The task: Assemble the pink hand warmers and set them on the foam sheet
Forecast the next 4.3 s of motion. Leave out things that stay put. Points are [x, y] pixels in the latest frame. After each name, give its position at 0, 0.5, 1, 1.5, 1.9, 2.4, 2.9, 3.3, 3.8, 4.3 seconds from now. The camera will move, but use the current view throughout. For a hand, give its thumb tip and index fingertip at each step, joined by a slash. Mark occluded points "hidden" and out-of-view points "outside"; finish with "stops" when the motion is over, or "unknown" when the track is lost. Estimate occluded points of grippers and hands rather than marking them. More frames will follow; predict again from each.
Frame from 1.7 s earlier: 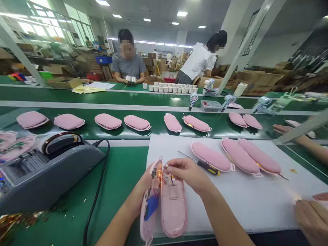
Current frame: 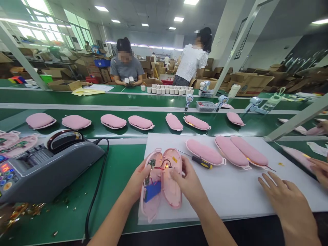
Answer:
pink oval hand warmer: [162, 182] [159, 183] [156, 181] [157, 181] [159, 183] [153, 189] [152, 190] [152, 192] [153, 194] [151, 196]
left hand: [149, 166]/[154, 153] [150, 172]/[148, 157] [150, 172]/[148, 162] [150, 173]/[151, 163] [144, 175]/[147, 154] [144, 176]/[151, 180] [151, 171]/[154, 166] [149, 174]/[155, 166] [149, 175]/[153, 164] [149, 178]/[148, 163]
right hand: [171, 169]/[173, 157] [274, 183]/[266, 168] [158, 174]/[156, 163] [159, 175]/[160, 160] [163, 178]/[167, 157] [161, 176]/[157, 162] [161, 177]/[159, 163] [160, 174]/[158, 164] [157, 177]/[156, 167] [158, 184]/[159, 171]

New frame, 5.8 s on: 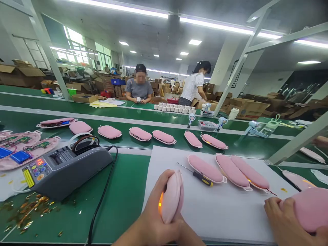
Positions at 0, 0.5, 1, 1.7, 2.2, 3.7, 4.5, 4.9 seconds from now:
pink oval hand warmer: [172, 196] [171, 208] [165, 217] [167, 183] [165, 179] [172, 184] [170, 184] [170, 187]
left hand: [173, 223]/[170, 173] [164, 197]/[179, 180] [172, 172]/[185, 181] [158, 183]/[161, 176] [158, 179]/[162, 176] [164, 185]/[165, 178] [164, 184]/[166, 183] [165, 184]/[165, 191]

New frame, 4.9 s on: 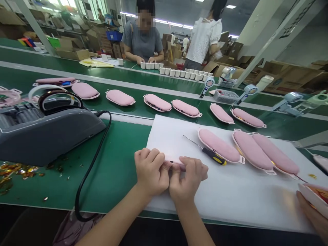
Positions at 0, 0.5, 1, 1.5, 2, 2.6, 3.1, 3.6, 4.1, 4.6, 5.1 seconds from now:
pink oval hand warmer: [172, 164] [174, 176] [183, 153] [167, 156] [152, 145] [178, 146] [193, 139] [177, 108] [169, 94] [188, 79] [188, 79]
pink oval hand warmer: [157, 103] [157, 103] [157, 103] [157, 103] [157, 103] [157, 103] [157, 103] [154, 108] [149, 117] [162, 161] [161, 172]
left hand: [165, 160]/[164, 168] [166, 163]/[165, 162] [162, 158]/[166, 155] [163, 162]/[165, 158] [150, 156]/[154, 153] [158, 160]/[156, 153] [170, 133]/[169, 135] unknown
right hand: [179, 164]/[178, 162] [179, 166]/[179, 162] [178, 161]/[178, 159] [179, 164]/[179, 161] [178, 160]/[177, 156] [183, 166]/[183, 153] [208, 158]/[203, 168] unknown

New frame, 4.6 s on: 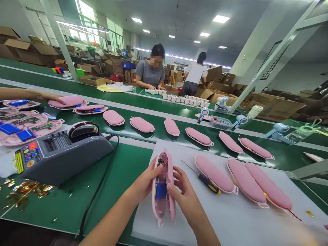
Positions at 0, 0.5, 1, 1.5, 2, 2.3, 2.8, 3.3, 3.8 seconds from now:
pink oval hand warmer: [163, 187] [161, 199] [156, 197] [159, 198] [162, 199] stops
left hand: [164, 165]/[166, 159] [161, 169]/[165, 165] [156, 165]/[168, 177] [158, 167]/[167, 177] [159, 173]/[164, 162] [157, 172]/[164, 162] [155, 170]/[165, 171] [157, 172]/[167, 173] [156, 174]/[164, 165]
right hand: [168, 184]/[170, 168] [178, 204]/[167, 193] [177, 196]/[168, 199] [176, 191]/[170, 196] [166, 179]/[164, 186] [164, 178]/[160, 183] [165, 189]/[159, 191] [164, 201]/[161, 204] [164, 183]/[163, 189]

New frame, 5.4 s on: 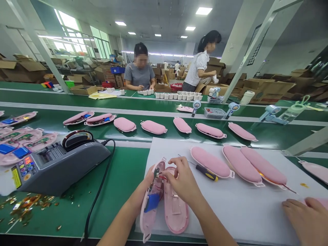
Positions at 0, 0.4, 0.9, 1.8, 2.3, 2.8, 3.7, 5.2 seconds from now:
pink oval hand warmer: [163, 200] [162, 198] [162, 198] [164, 199] [165, 194] [162, 191] [158, 189] [154, 194]
left hand: [153, 171]/[163, 164] [153, 170]/[163, 162] [154, 171]/[163, 164] [157, 172]/[163, 163] [154, 170]/[163, 163] [154, 175]/[151, 161] [148, 174]/[148, 160] [151, 178]/[146, 156]
right hand: [166, 171]/[165, 168] [164, 172]/[157, 176] [163, 178]/[162, 182] [164, 178]/[163, 183] [179, 182]/[182, 166] [171, 182]/[168, 169] [165, 182]/[168, 166] [160, 185]/[162, 167]

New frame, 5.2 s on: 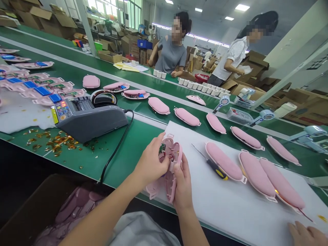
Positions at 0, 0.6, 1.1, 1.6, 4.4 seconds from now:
left hand: [167, 154]/[166, 132] [161, 156]/[163, 148] [168, 163]/[167, 147] [176, 170]/[167, 144] unknown
right hand: [177, 162]/[178, 148] [175, 158]/[175, 148] [172, 160]/[172, 150] [174, 160]/[166, 154] unknown

